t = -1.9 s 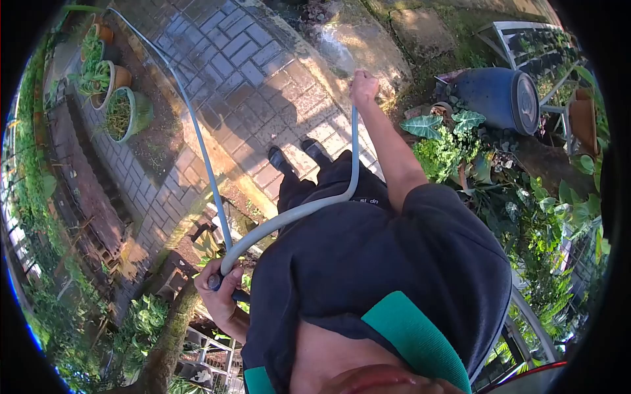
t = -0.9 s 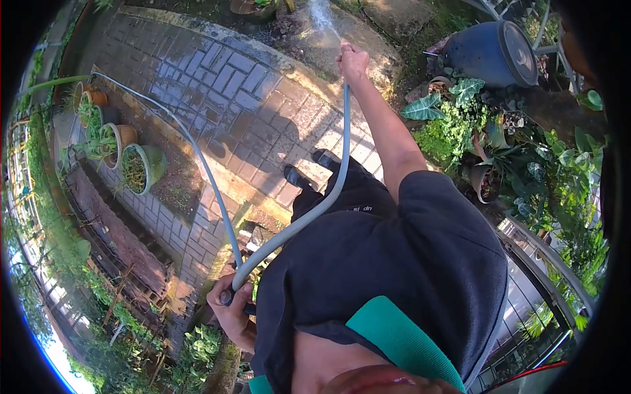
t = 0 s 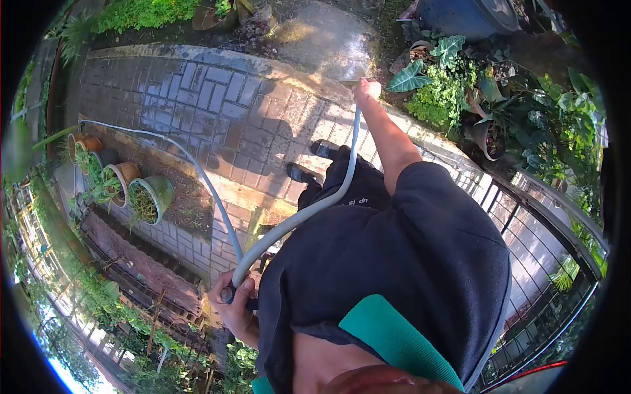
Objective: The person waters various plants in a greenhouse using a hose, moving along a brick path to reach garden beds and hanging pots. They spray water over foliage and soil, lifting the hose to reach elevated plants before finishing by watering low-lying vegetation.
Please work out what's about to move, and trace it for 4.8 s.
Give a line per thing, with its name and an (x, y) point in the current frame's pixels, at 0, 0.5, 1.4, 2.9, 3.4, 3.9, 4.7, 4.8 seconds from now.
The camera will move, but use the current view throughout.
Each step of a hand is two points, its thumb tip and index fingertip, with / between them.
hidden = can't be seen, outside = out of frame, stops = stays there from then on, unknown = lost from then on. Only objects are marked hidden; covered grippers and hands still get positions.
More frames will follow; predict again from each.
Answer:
grey-blue garden hose: (325, 203) (341, 213) (337, 251) (252, 320) (193, 316) (165, 321) (174, 333) (174, 333)
blue-handled spray nozzle: (230, 295) (240, 299) (276, 341) (294, 359) (239, 356) (206, 355) (209, 361) (206, 360)
left hand: (250, 280)/(243, 274) (265, 287)/(253, 278) (290, 328)/(281, 324) (283, 354)/(284, 352) (230, 352)/(233, 348) (197, 349)/(201, 347) (198, 356)/(201, 355) (196, 355)/(198, 354)
right hand: (357, 77)/(356, 77) (429, 107)/(427, 105) (280, 194)/(280, 193) (211, 315)/(211, 313) (185, 323)/(186, 322) (181, 338)/(183, 337) (197, 356)/(198, 354) (197, 356)/(199, 354)

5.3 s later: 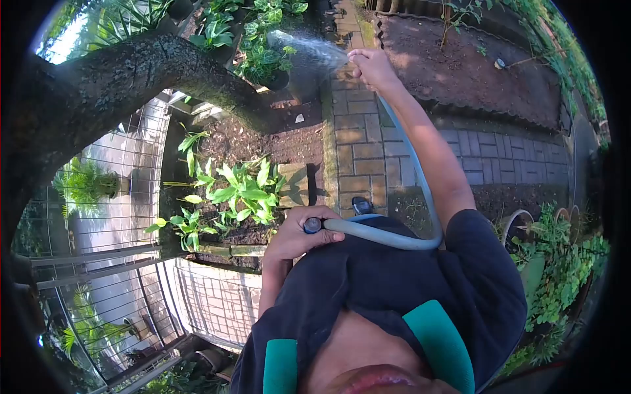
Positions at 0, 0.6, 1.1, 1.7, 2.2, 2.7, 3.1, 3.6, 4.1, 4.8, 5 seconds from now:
grey-blue garden hose: (414, 244) (416, 173) (392, 146) (395, 94) (401, 74) (399, 56) (398, 48) (392, 45) (408, 90) (427, 121) (430, 108)
blue-handled spray nozzle: (313, 226) (308, 162) (286, 150) (290, 114) (312, 102) (313, 98) (316, 95) (314, 97) (319, 91) (349, 71) (352, 73)
left hand: (340, 241)/(338, 228) (336, 170)/(336, 162) (312, 152)/(311, 153) (310, 105)/(314, 110) (334, 97)/(330, 101) (336, 91)/(332, 95) (340, 90)/(335, 92) (338, 92)/(333, 95) (340, 91)/(338, 93) (370, 81)/(366, 83) (371, 81)/(367, 83)
right hand: (351, 58)/(346, 59) (332, 22)/(328, 25) (317, 6)/(315, 9) outside outside outside outside outside (375, 4)/(373, 6) (455, 59)/(453, 58) (441, 28)/(438, 27)

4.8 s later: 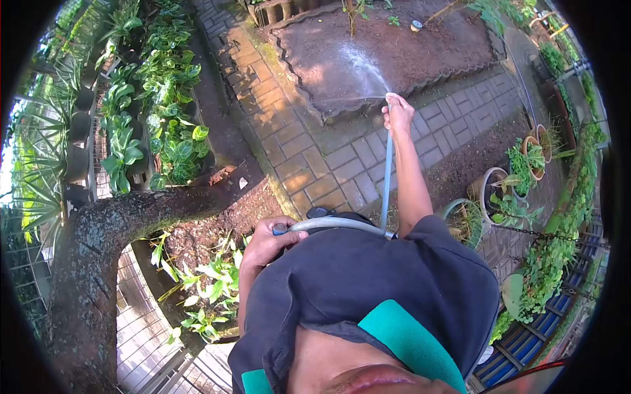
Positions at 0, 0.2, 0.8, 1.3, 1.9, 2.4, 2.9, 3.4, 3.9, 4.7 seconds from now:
grey-blue garden hose: (380, 231) (380, 228) (365, 217) (362, 216) (365, 206) (392, 241) (386, 246) (387, 244) stops
blue-handled spray nozzle: (279, 230) (283, 232) (274, 257) (271, 264) (253, 263) (292, 265) (288, 275) (286, 276) (288, 273) (293, 273)
left hand: (306, 236)/(302, 234) (308, 238)/(304, 235) (298, 261)/(294, 256) (296, 264)/(292, 261) (274, 247)/(271, 249) (315, 274)/(310, 264) (311, 282)/(307, 274) (309, 283)/(306, 274) (310, 280)/(307, 269) (315, 279)/(311, 266)
right hand: (387, 97)/(385, 95) (362, 71)/(358, 69) (325, 29)/(320, 27) (314, 26)/(309, 25) (318, 5)/(314, 4) (321, 3)/(316, 3) (319, 10)/(314, 10) (317, 8)/(313, 7) (319, 7)/(313, 7) (326, 3)/(321, 3)

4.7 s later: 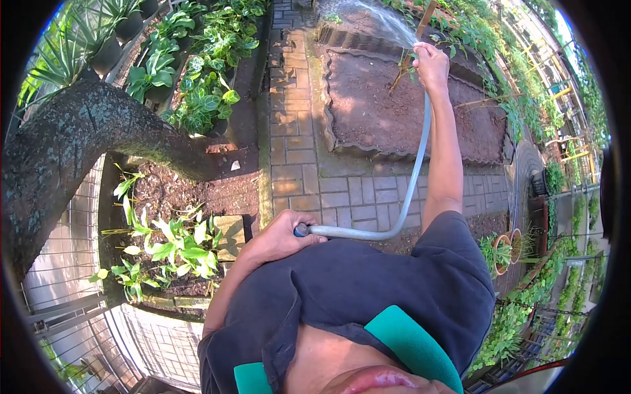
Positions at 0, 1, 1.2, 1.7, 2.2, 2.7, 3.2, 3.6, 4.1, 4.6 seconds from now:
grey-blue garden hose: (396, 230) (401, 236) (401, 235) (399, 233) (398, 236) (398, 232) (396, 236) (393, 242) (386, 261) (391, 269)
blue-handled spray nozzle: (302, 230) (309, 228) (311, 227) (308, 225) (309, 224) (307, 225) (304, 225) (307, 223) (320, 225) (329, 225)
left hand: (324, 242)/(320, 232) (334, 240)/(325, 232) (335, 239)/(326, 232) (331, 237)/(325, 231) (330, 238)/(326, 231) (328, 240)/(323, 231) (325, 238)/(320, 232) (327, 237)/(323, 230) (338, 241)/(335, 235) (346, 244)/(342, 236)
right hand: (417, 50)/(413, 48) (419, 63)/(416, 67) (421, 63)/(417, 65) (418, 67)/(415, 68) (418, 68)/(414, 67) (424, 58)/(421, 54) (412, 68)/(407, 67) (414, 85)/(413, 85) (428, 132)/(426, 131) (452, 152)/(449, 150)

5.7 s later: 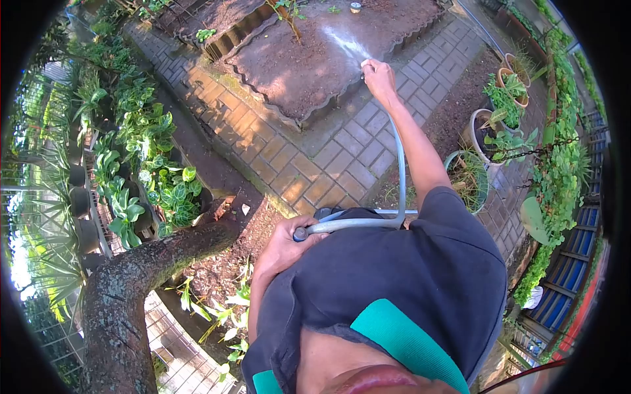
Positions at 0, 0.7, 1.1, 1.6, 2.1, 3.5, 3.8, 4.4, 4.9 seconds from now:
grey-blue garden hose: (396, 224) (400, 216) (401, 219) (399, 220) (389, 222) (299, 209) (287, 198) (268, 187) (276, 192)
blue-handled spray nozzle: (300, 233) (305, 235) (305, 237) (306, 232) (297, 232) (273, 282) (275, 273) stops
left hand: (324, 237)/(322, 232) (328, 239)/(324, 233) (330, 240)/(326, 235) (332, 236)/(328, 230) (322, 232)/(318, 227) (288, 273)/(285, 268) (290, 265)/(287, 260) (281, 261)/(281, 256) (285, 260)/(282, 255)
right hand: (365, 64)/(363, 64) (383, 40)/(379, 43) (386, 48)/(382, 49) (421, 67)/(417, 66) (383, 89)/(380, 88) (145, 119)/(147, 122) (124, 117)/(126, 118) (104, 107)/(105, 106) (114, 145)/(115, 147)

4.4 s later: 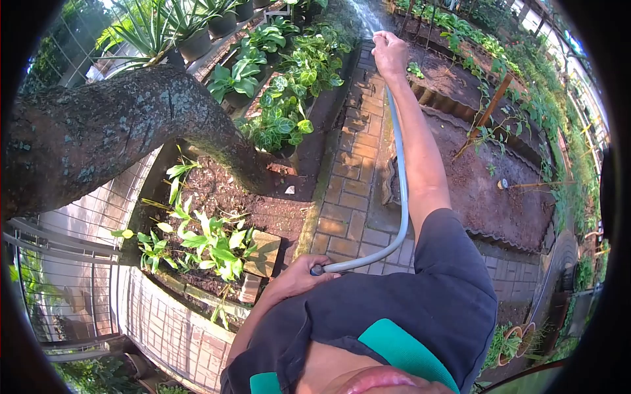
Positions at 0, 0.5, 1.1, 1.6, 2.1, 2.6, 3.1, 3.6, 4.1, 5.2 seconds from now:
grey-blue garden hose: (400, 237) (397, 244) (378, 258) (376, 258) (377, 256) (380, 252) (387, 246) (389, 232) (378, 242) (258, 393)
blue-handled spray nozzle: (317, 270) (316, 270) (313, 273) (312, 273) (313, 271) (314, 270) (316, 270) (316, 271) (319, 276) (189, 376)
left hand: (339, 278)/(334, 271) (336, 277)/(333, 270) (335, 280)/(327, 275) (333, 279)/(327, 274) (334, 276)/(327, 272) (334, 275)/(329, 270) (337, 278)/(331, 271) (337, 278)/(332, 269) (337, 283)/(333, 276) (201, 389)/(202, 382)
right hand: (376, 35)/(374, 35) (345, 58)/(341, 59) (289, 97)/(286, 97) (284, 105)/(281, 107) (277, 114)/(274, 117) (309, 82)/(307, 82) (320, 64)/(317, 66) (321, 17)/(318, 20) (254, 64)/(249, 63) (249, 290)/(250, 286)

